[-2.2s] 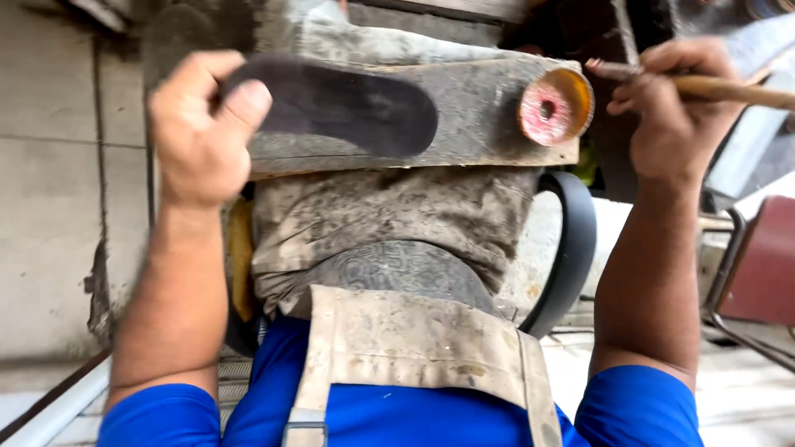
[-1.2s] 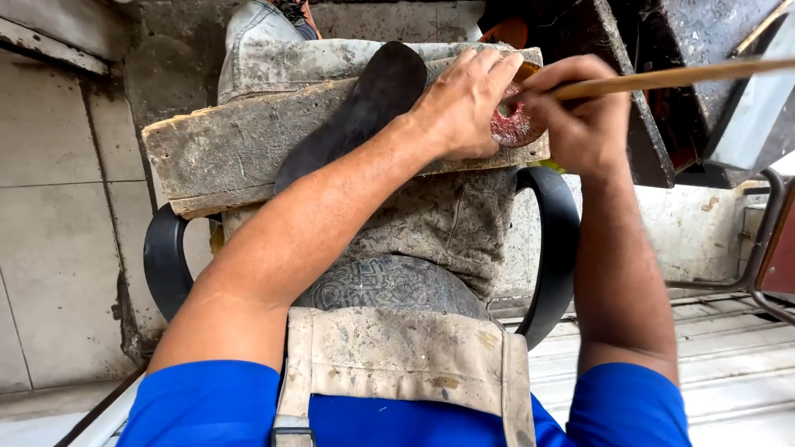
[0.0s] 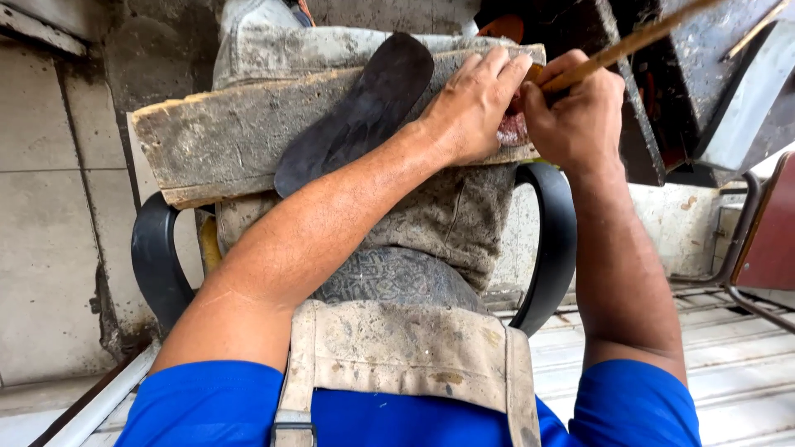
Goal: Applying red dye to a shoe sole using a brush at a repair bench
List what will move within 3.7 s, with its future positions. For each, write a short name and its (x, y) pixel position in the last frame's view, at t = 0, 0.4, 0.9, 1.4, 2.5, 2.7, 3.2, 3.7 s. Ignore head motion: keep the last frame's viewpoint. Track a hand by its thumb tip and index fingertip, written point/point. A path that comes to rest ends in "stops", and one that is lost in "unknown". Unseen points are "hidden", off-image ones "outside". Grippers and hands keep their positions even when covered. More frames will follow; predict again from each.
black shoe sole: (355, 115) (355, 115) (355, 115) (355, 150) (360, 195) (362, 190) (367, 190) (361, 183)
long wooden-handled brush: (621, 50) (664, 78) (643, 92) (474, 67) (479, 118) (475, 93) (488, 85) (468, 168)
left hand: (484, 122)/(525, 65) (500, 143)/(518, 57) (506, 183)/(495, 29) (332, 226)/(284, 153) (310, 196)/(375, 206) (318, 195)/(377, 208) (327, 197)/(379, 212) (323, 193)/(368, 205)
right hand: (529, 86)/(543, 89) (546, 78)/(562, 93) (607, 75)/(607, 83) (379, 101)/(400, 86) (362, 110)/(370, 118) (370, 99)/(381, 99) (382, 89)/(395, 93) (333, 205)/(347, 201)

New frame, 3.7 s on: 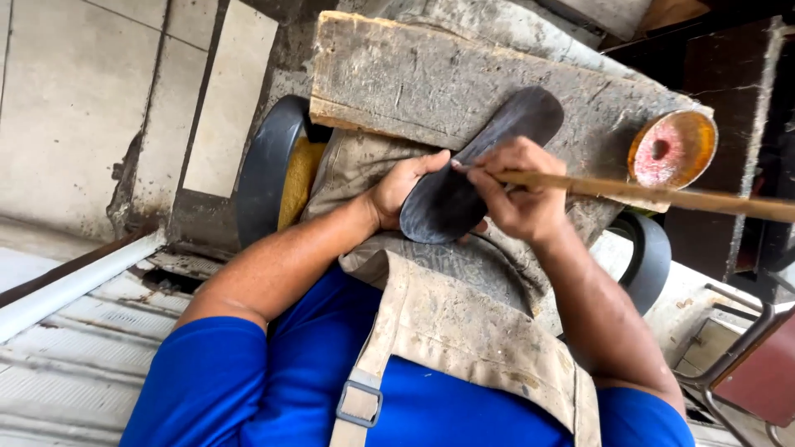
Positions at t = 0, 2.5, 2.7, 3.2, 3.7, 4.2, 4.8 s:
black shoe sole: (478, 161) (443, 102) (464, 92) stops
long wooden-handled brush: (627, 190) (555, 90) stops
left hand: (448, 156)/(487, 185) (429, 119)/(385, 49) (422, 112)/(375, 48) (403, 115)/(365, 51) (415, 112)/(382, 39) (414, 116)/(397, 52) unknown
right hand: (469, 171)/(487, 173) outside outside unknown

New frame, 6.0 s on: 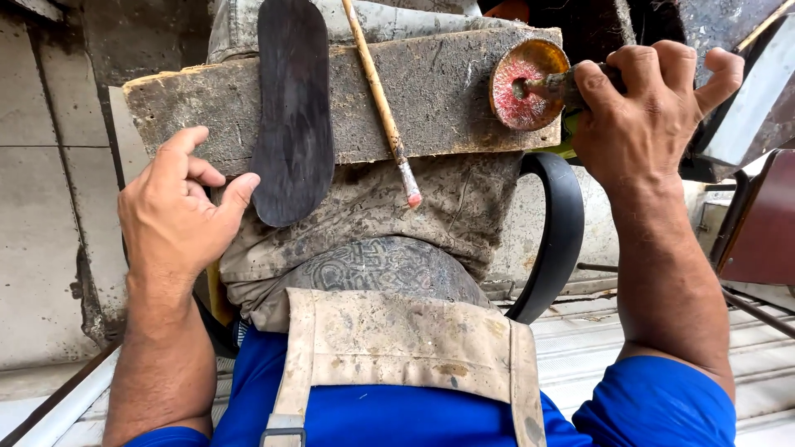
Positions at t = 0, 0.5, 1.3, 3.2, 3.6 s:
left hand: (250, 179)/(202, 134) (249, 181)/(201, 136) (249, 178)/(209, 134) (198, 140)/(164, 65) (174, 114)/(139, 86)
right hand: (614, 90)/(583, 72) (624, 78)/(588, 68) (612, 107)/(608, 82) (504, 271)/(524, 249) (462, 249)/(462, 247)

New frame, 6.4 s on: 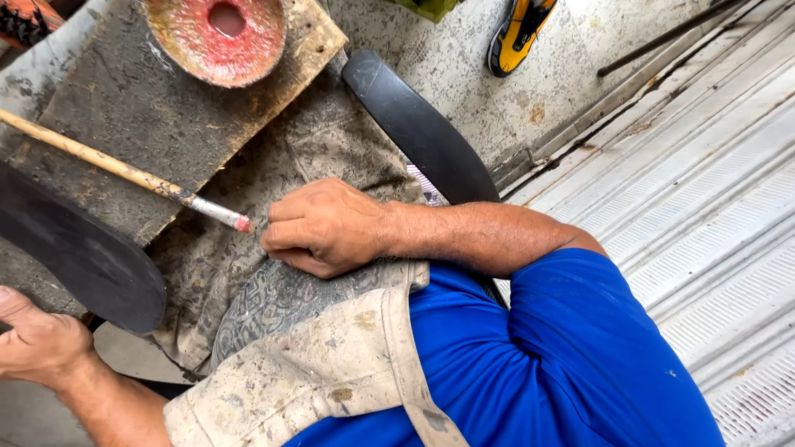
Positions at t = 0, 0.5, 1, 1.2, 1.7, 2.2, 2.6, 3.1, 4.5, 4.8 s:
black shoe sole: (68, 248) (68, 248) (68, 248) (68, 248) outside (19, 268) outside outside (4, 345) outside
long wooden-handled brush: (118, 168) (118, 168) (118, 168) (118, 168) (118, 168) (118, 168) (66, 168) (324, 252) (315, 265) (315, 262)
right hand: (268, 248)/(273, 247) (273, 249)/(281, 247) (271, 249)/(279, 249) (268, 247)/(279, 247) (256, 212)/(250, 209) (179, 198)/(166, 176) (174, 206)/(146, 170) (200, 280)/(209, 278) (210, 225)/(198, 236) (211, 222)/(199, 232)

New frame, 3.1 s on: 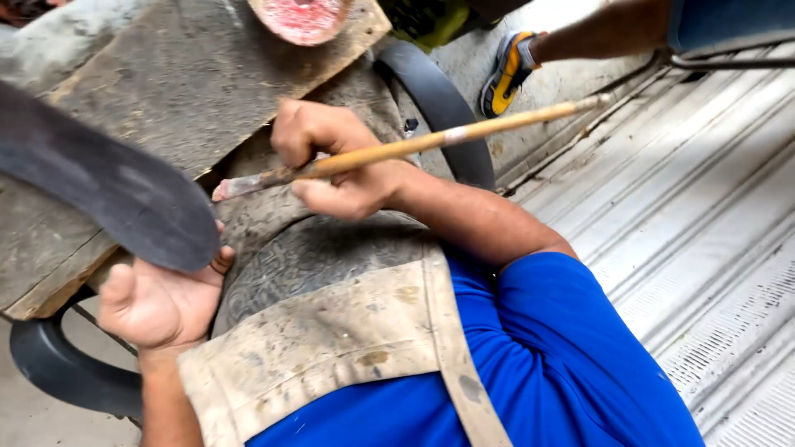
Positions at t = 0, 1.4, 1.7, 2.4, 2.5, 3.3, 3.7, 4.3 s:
black shoe sole: (99, 176) (174, 158) (171, 156) (176, 162) (179, 162) (186, 153) (154, 163) (184, 151)
long wooden-handled brush: (416, 144) (374, 187) (373, 185) (367, 177) (365, 178) (370, 171) (365, 177) (365, 158)
left hand: (123, 267)/(171, 200) (114, 222)/(209, 178) (115, 220)/(206, 177) (106, 228)/(211, 174) (106, 225)/(213, 177) (124, 220)/(220, 173) (97, 232)/(218, 177) (84, 249)/(222, 170)
right hand: (293, 174)/(306, 169) (294, 138)/(285, 143) (294, 136)/(285, 141) (290, 130)/(283, 136) (291, 132)/(283, 136) (292, 126)/(283, 128) (272, 139)/(265, 139) (307, 69)/(299, 87)

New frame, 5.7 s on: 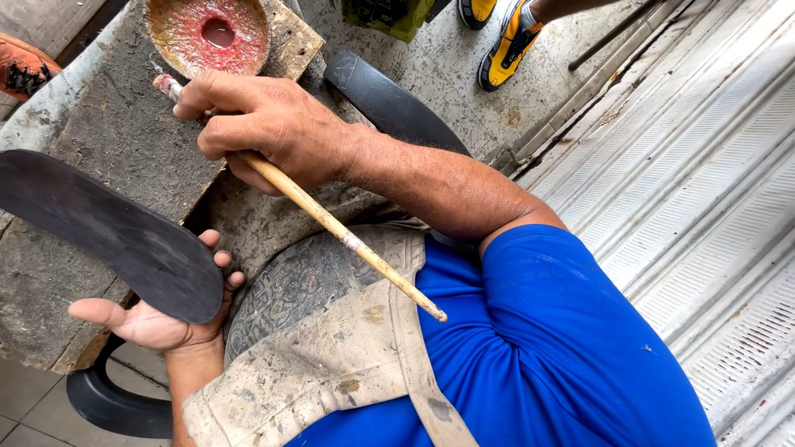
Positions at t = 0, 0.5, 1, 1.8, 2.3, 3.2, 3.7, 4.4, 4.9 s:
black shoe sole: (112, 232) (110, 232) (119, 231) (149, 230) (155, 243) (153, 246) (138, 233) stops
long wooden-handled brush: (304, 201) (306, 201) (427, 141) (499, 105) (483, 107) (470, 120) (459, 126) (476, 122) (478, 123)
left hand: (80, 317)/(186, 230) (79, 317)/(192, 232) (86, 311)/(188, 228) (109, 278)/(191, 216) (121, 284)/(183, 233) (119, 286)/(188, 233) (96, 299)/(191, 225) (96, 290)/(191, 217) (99, 290)/(191, 217)

